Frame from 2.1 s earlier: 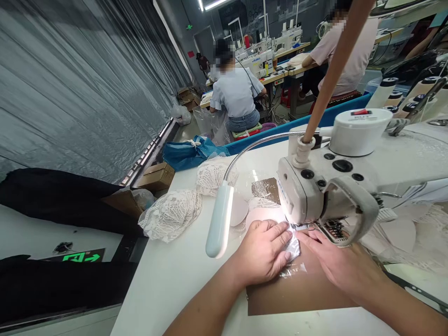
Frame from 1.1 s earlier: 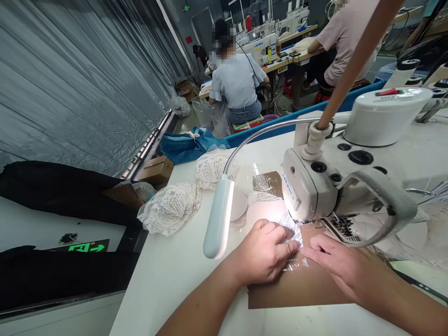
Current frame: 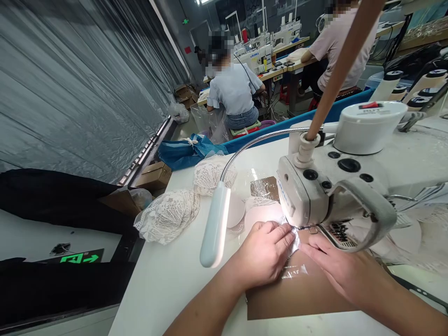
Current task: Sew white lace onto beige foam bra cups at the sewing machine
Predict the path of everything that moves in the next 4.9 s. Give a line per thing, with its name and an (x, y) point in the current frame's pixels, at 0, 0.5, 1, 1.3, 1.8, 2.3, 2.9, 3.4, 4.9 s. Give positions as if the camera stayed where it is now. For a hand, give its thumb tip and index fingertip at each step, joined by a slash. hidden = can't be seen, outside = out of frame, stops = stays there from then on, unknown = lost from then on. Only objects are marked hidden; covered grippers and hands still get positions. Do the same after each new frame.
beige foam bra cup with white lace: (273, 230) (268, 221) (274, 240) (275, 242) (274, 236) (277, 241) (285, 250) (283, 248) (277, 233)
left hand: (289, 254)/(297, 236) (283, 242)/(291, 228) (292, 282)/(281, 250) (282, 269)/(283, 272) (282, 238)/(270, 252) (282, 239)/(271, 252) (283, 257)/(284, 258) (295, 265)/(299, 254) (281, 251)/(294, 234)
right hand: (329, 256)/(302, 247) (324, 248)/(298, 235) (319, 249)/(299, 236) (317, 247)/(299, 239) (307, 245)/(295, 233) (309, 249)/(301, 246) (320, 268)/(320, 278) (326, 272)/(311, 272) (321, 258)/(301, 247)

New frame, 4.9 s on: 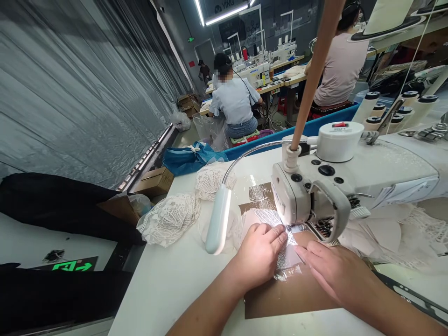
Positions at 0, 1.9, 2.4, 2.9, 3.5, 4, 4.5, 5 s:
beige foam bra cup with white lace: (273, 235) hidden (277, 269) (281, 306) (287, 318) (285, 315) (287, 322) (294, 323)
small dark metal thread snips: hidden hidden (384, 282) (354, 274) (311, 262) (307, 270) (303, 274) (305, 271)
right hand: (313, 257)/(295, 248) (380, 297)/(355, 269) (418, 304)/(376, 284) unknown

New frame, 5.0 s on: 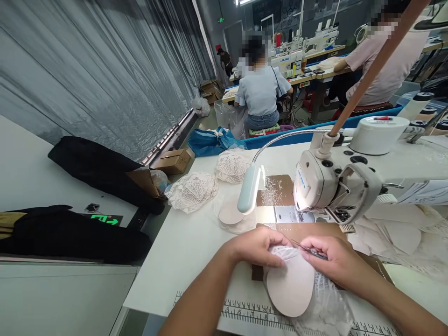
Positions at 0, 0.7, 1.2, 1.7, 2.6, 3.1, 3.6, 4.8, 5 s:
beige foam bra cup with white lace: (298, 285) (311, 288) (309, 292) (310, 297) (331, 302) (325, 294) stops
beige foam bra cup with white lace: (234, 214) (234, 214) (234, 214) (234, 214) (254, 254) (257, 272) (263, 279) (264, 277) (266, 281)
small dark metal thread snips: (312, 252) (314, 251) (317, 250) (313, 259) (328, 275) (300, 243) (307, 242) (302, 244) (299, 253)
left hand: (290, 272)/(297, 254) (286, 252)/(285, 242) (301, 258)/(293, 260) (304, 264)/(296, 272) (264, 225)/(262, 226) (274, 240)/(276, 226) (292, 259)/(287, 256) (296, 262)/(286, 262) (287, 267)/(288, 259)
right hand: (299, 252)/(300, 258) (299, 250)/(302, 261) (311, 252)/(300, 246) (303, 262)/(296, 262) (327, 278)/(330, 283) (285, 242)/(298, 255) (294, 242)/(287, 236) (291, 243)/(289, 248) (287, 253)/(282, 250)

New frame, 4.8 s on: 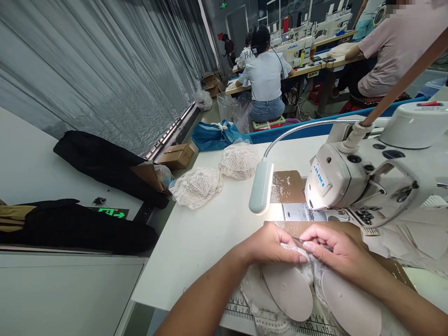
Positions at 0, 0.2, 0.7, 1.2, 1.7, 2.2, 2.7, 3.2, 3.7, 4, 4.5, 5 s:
beige foam bra cup with white lace: (283, 287) (285, 290) (281, 268) (286, 271) (292, 269) (293, 273) (294, 274) (296, 274) (300, 277) (298, 276) stops
small dark metal thread snips: (315, 245) (311, 254) (315, 237) (318, 238) (327, 235) (304, 242) (302, 241) (303, 241) (307, 240) (326, 242) (326, 239) (303, 243)
left hand: (310, 263)/(297, 262) (300, 269)/(299, 259) (280, 245)/(279, 242) (297, 244)/(294, 244) (293, 239)/(293, 242) (295, 242)/(297, 244) (294, 242)/(297, 247) (297, 243)/(299, 250) (300, 244)/(299, 254) (297, 245)/(300, 249) stops
right hand: (303, 244)/(300, 247) (298, 253)/(292, 249) (303, 237)/(302, 247) (304, 238)/(300, 236) (319, 234)/(308, 217) (309, 247)/(297, 229) (310, 249)/(299, 231) (313, 249)/(302, 233) (312, 246)/(296, 232) (309, 242)/(305, 223) (315, 237)/(308, 225) (314, 253)/(302, 232)

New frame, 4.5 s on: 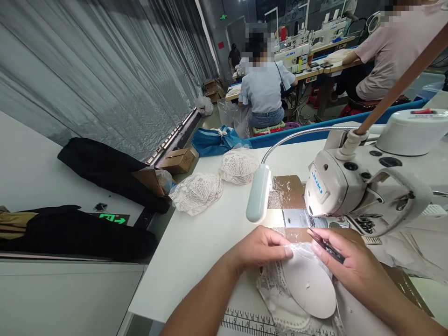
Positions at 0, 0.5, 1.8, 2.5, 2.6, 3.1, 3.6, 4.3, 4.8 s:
beige foam bra cup with white lace: (301, 284) (302, 285) (293, 286) (291, 284) (291, 284) (293, 284) (294, 283) (295, 287) (299, 298)
small dark metal thread snips: (328, 247) (304, 251) (319, 254) (312, 253) (312, 252) (314, 253) (313, 252) (314, 251) (311, 260)
left hand: (294, 255)/(297, 258) (296, 254)/(300, 258) (304, 273)/(297, 246) (300, 251)/(304, 252) (301, 250)/(305, 254) (301, 251)/(307, 257) (301, 251)/(308, 254) (304, 253)/(305, 263) (308, 265)/(305, 274)
right hand: (316, 245)/(309, 233) (316, 262)/(302, 240) (307, 253)/(294, 236) (314, 258)/(303, 238) (313, 258)/(303, 238) (314, 256)/(306, 236) (314, 256)/(305, 237) (315, 254)/(303, 240) (311, 259)/(309, 264)

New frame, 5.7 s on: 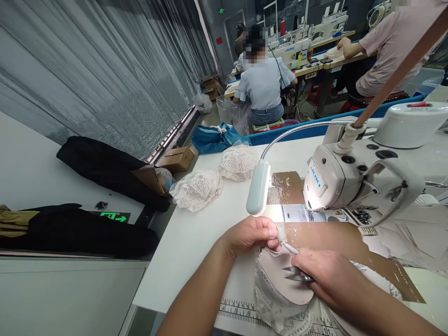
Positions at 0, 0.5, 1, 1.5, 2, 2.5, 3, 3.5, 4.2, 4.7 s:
beige foam bra cup with white lace: (284, 283) (277, 274) (277, 270) (276, 263) (284, 239) (298, 237) (296, 228) (296, 225) (294, 224) (294, 222)
small dark metal thread snips: (299, 274) (312, 246) (302, 238) (305, 233) (341, 240) (383, 247) stops
left hand: (282, 233)/(272, 240) (281, 229)/(273, 234) (275, 221)/(275, 225) (263, 210)/(265, 217) (294, 273)/(304, 271) (312, 259)/(315, 241) (309, 238)/(316, 230) (306, 233)/(312, 226) (301, 246)/(305, 248) (298, 247)/(312, 246)
right hand: (314, 276)/(305, 281) (303, 249)/(292, 236) (293, 239)/(284, 230) (299, 235)/(293, 227) (336, 249)/(318, 241) (335, 257)/(326, 263) (335, 242)/(313, 236) (337, 243)/(315, 239) (331, 242)/(314, 239) (321, 243)/(327, 260)

